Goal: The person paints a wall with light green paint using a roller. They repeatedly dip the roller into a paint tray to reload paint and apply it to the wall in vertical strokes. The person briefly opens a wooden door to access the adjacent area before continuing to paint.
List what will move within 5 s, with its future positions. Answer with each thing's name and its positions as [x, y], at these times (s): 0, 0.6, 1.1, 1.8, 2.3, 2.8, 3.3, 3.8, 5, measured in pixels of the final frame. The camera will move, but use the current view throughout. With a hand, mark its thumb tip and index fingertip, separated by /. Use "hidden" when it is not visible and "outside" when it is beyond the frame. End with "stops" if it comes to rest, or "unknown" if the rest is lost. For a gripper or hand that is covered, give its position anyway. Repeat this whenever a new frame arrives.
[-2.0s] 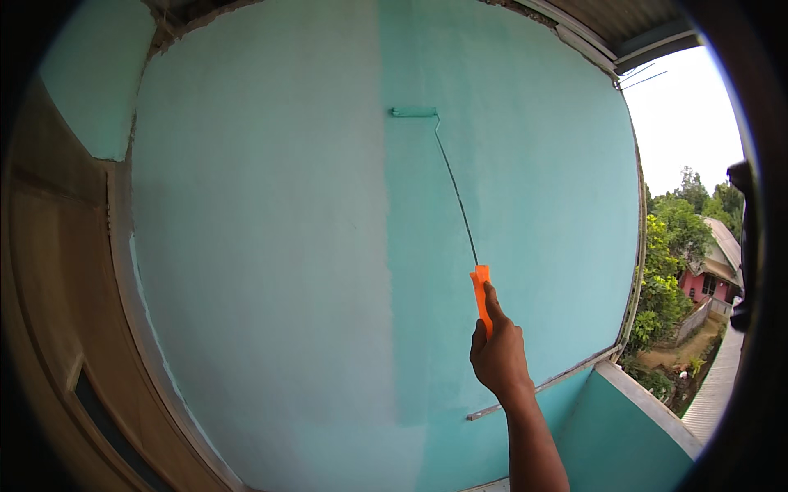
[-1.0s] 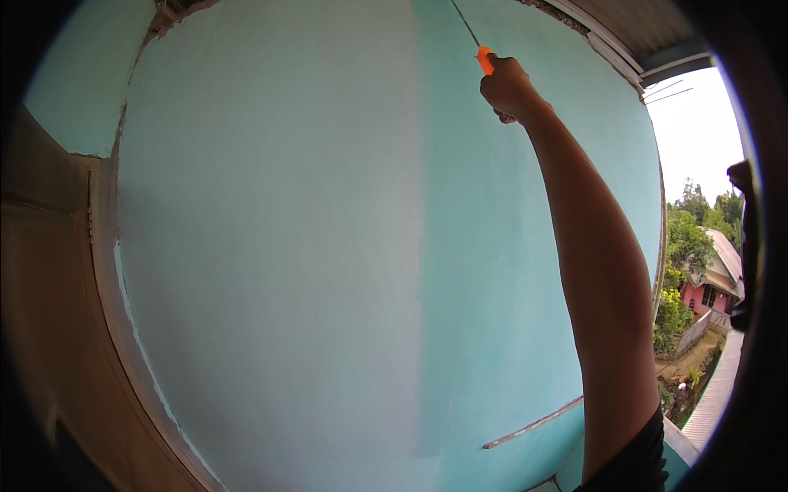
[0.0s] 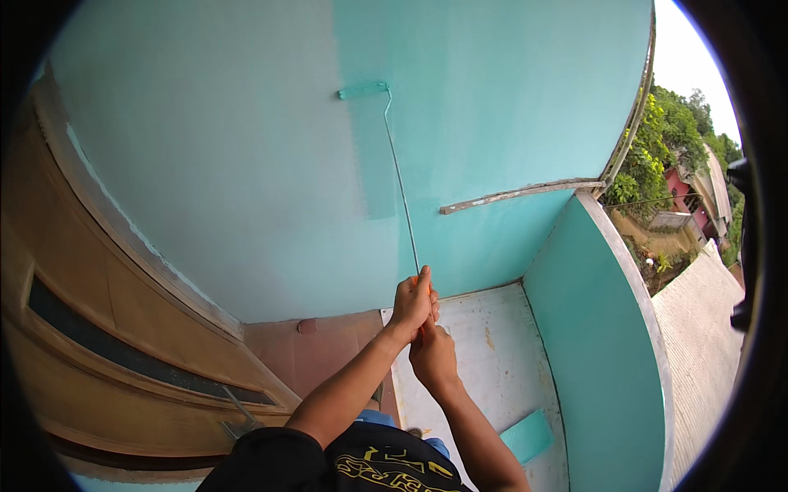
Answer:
long paint roller with orange handle: [405, 203] [398, 295] [397, 321] [396, 325] [400, 304] [411, 274] [389, 280] [386, 159] hidden
left hand: [427, 267]/[427, 290] [410, 346]/[412, 361] [398, 346]/[401, 358] [392, 339]/[394, 347] [391, 319]/[395, 329] [400, 292]/[402, 303] [402, 338]/[403, 346] [407, 251]/[399, 250] [322, 286]/[324, 297]
right hand: [416, 335]/[421, 310] [403, 390]/[407, 383] [396, 378]/[395, 371] [392, 357]/[393, 353] [394, 345]/[396, 339] [392, 346]/[408, 313] [395, 370]/[409, 355] [394, 278]/[403, 265] unknown

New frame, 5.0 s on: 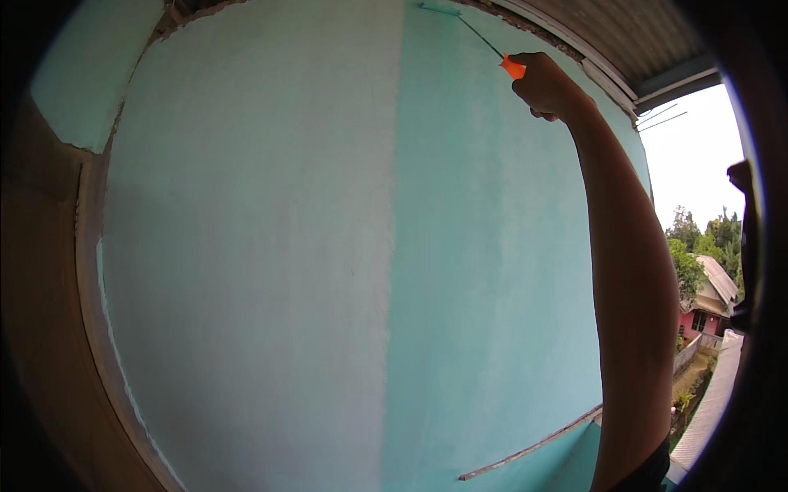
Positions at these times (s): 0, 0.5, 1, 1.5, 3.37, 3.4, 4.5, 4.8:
long paint roller with orange handle: [488, 43] [473, 69] [448, 297] [421, 461] [457, 70] [456, 66] [471, 165] [460, 316]
left hand: outside outside [365, 489]/outside outside outside outside outside outside
right hand: [530, 92]/[508, 63] [488, 133]/[488, 103] [439, 427]/[447, 395] outside [483, 153]/[474, 113] [479, 141]/[470, 105] [485, 273]/[487, 225] [454, 442]/[464, 406]

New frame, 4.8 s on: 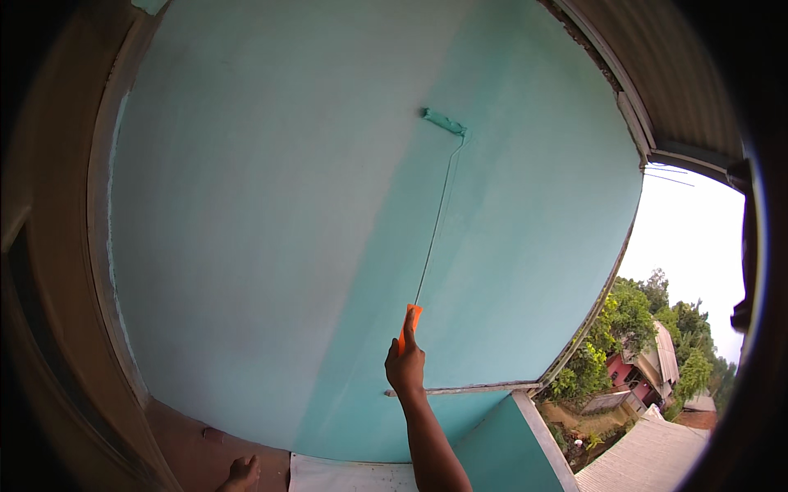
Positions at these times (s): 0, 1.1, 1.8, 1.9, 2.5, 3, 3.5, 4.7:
long paint roller with orange handle: [435, 234] [317, 431] [310, 442] [313, 427] [380, 315] [380, 332] [335, 407] [368, 352]
left hand: [257, 451]/[259, 465] [319, 489]/outside outside [319, 488]/outside [372, 381]/[367, 397] [371, 398]/[367, 413] [331, 468]/[329, 480] [365, 420]/[360, 432]
right hand: [397, 344]/[415, 312] outside outside outside [351, 410]/[363, 405] [360, 417]/[345, 420] [325, 482]/[318, 484] [348, 435]/[339, 445]

